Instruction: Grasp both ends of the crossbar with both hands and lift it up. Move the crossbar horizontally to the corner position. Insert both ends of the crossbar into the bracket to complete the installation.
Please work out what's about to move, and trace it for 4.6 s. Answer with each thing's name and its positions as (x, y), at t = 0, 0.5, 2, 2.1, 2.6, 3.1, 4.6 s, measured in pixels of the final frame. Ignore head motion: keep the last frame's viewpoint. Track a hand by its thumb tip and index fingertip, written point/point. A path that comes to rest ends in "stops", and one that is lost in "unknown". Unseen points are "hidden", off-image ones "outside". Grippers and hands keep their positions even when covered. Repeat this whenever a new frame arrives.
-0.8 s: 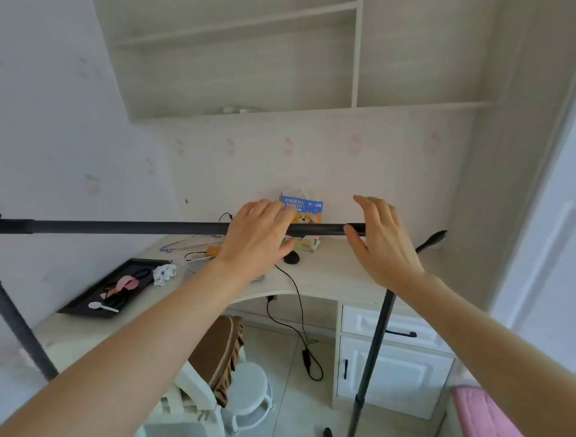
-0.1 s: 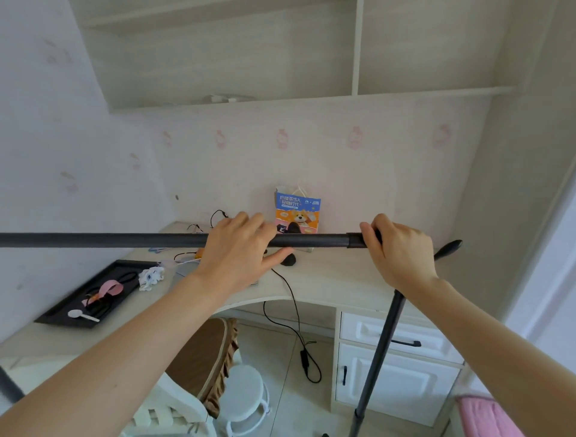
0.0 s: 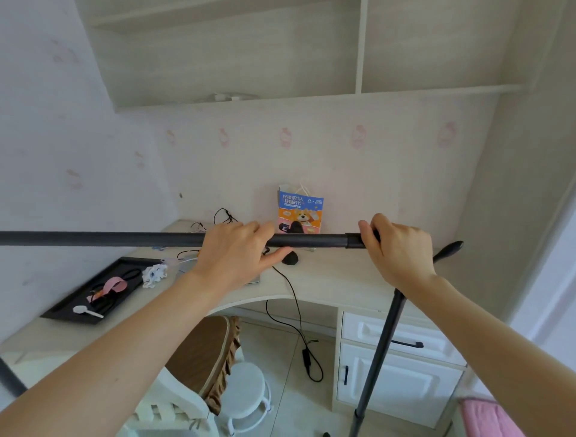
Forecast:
black metal clothes rack with crossbar: (176, 240) (155, 250) hidden hidden hidden hidden hidden
left hand: (288, 245)/(260, 238) (276, 246)/(244, 247) outside outside unknown
right hand: (367, 220)/(384, 242) (359, 220)/(377, 242) (40, 313)/(99, 322) outside/(39, 345) outside unknown

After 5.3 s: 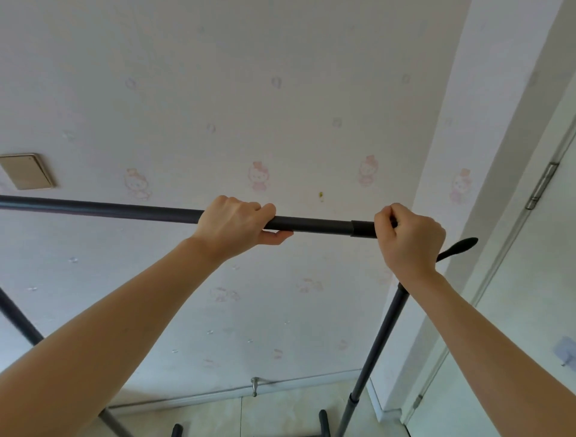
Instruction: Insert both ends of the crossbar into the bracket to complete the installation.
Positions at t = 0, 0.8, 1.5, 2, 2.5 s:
black metal clothes rack with crossbar: (176, 215) (108, 187) (90, 186) (111, 183) (102, 185)
left hand: (286, 222)/(250, 221) (205, 192)/(174, 194) (186, 189)/(157, 191) (201, 191)/(173, 191) (191, 194)/(177, 188)
right hand: (392, 209)/(394, 234) (287, 183)/(288, 201) (262, 174)/(267, 192) (272, 176)/(277, 195) (259, 198)/(258, 188)

